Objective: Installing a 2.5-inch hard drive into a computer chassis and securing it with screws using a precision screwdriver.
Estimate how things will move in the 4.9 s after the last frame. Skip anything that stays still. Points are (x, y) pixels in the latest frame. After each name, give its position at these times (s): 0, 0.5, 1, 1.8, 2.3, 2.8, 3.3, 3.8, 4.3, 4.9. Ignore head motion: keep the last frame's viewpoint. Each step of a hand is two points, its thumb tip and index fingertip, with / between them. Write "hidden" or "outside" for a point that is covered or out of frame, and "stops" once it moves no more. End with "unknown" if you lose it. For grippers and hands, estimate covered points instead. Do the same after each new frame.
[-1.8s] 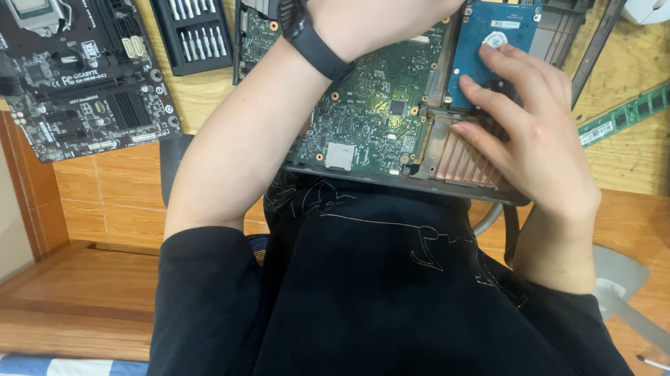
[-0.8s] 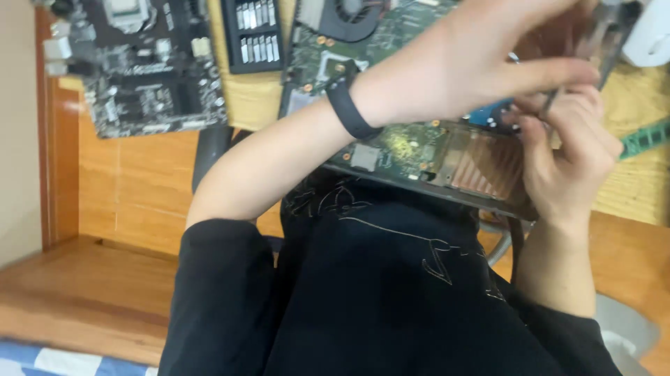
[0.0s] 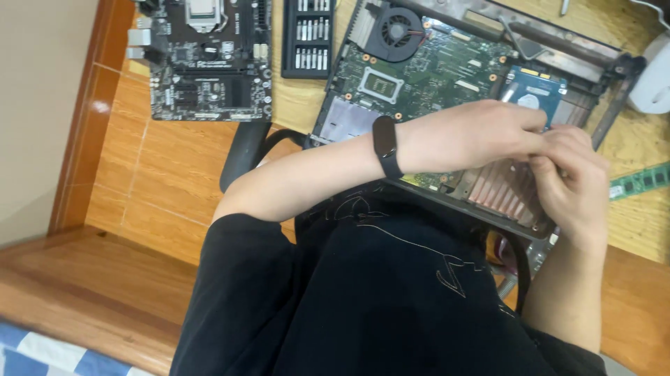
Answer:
silver precision screwdriver: (518, 122) (498, 118) (498, 118) (498, 118) (498, 118) (494, 125) (662, 140) (629, 136) stops
right hand: (530, 148)/(529, 147) (536, 142)/(530, 147) (539, 137)/(530, 141) (537, 140)/(531, 142) (538, 140)/(535, 142) (482, 131)/(491, 115) (630, 160)/(636, 152) (530, 146)/(578, 90) (533, 117)/(569, 76) (481, 112)/(568, 57)

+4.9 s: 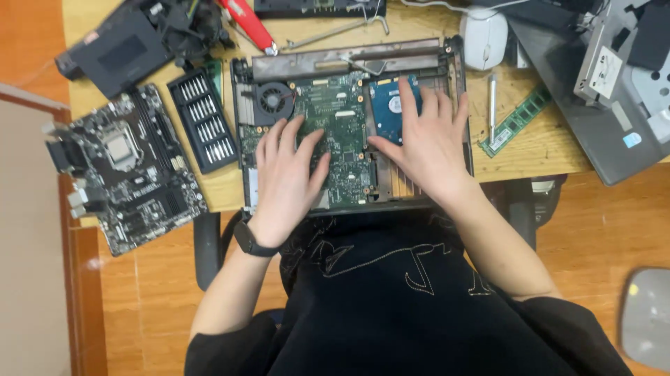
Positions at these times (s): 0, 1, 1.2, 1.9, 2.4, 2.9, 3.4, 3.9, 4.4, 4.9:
blue 2.5-inch hard drive: (394, 110) (399, 108) (409, 99) (375, 137) (393, 135) (392, 137) (380, 126) (387, 129) hidden hidden
silver metal drive caddy: (601, 61) (601, 61) (601, 61) (585, 64) (577, 66) (606, 70) (393, 142) (392, 143) (394, 141) (387, 141)
left hand: (325, 159)/(318, 132) (333, 164)/(323, 131) (335, 164)/(323, 130) (349, 123)/(387, 116) (357, 121)/(397, 107) (357, 127)/(396, 111) (351, 133)/(400, 117) (363, 144)/(398, 117) (405, 161)/(405, 139) (399, 159)/(401, 134)
right hand: (373, 143)/(407, 80) (382, 136)/(411, 75) (391, 129)/(419, 69) (520, 94)/(540, 68) (557, 83)/(603, 67) (566, 93)/(644, 66) (397, 178)/(433, 126) (401, 181)/(429, 119) (392, 170)/(432, 128) (387, 178)/(431, 132)

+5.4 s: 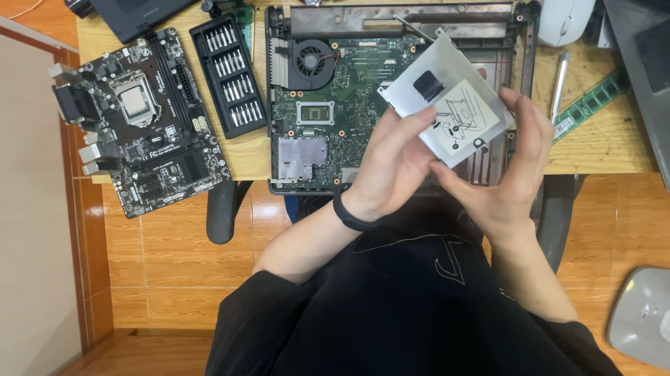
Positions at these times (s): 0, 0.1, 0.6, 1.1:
blue 2.5-inch hard drive: hidden hidden (408, 73) (442, 105)
silver metal drive caddy: (447, 100) (447, 101) (459, 106) (544, 171)
left hand: (428, 112)/(448, 71) (437, 118)/(451, 79) (401, 101)/(437, 94) (407, 92)/(450, 80)
right hand: (432, 159)/(526, 101) (433, 159)/(530, 100) (453, 170)/(562, 110) (588, 205)/(641, 92)

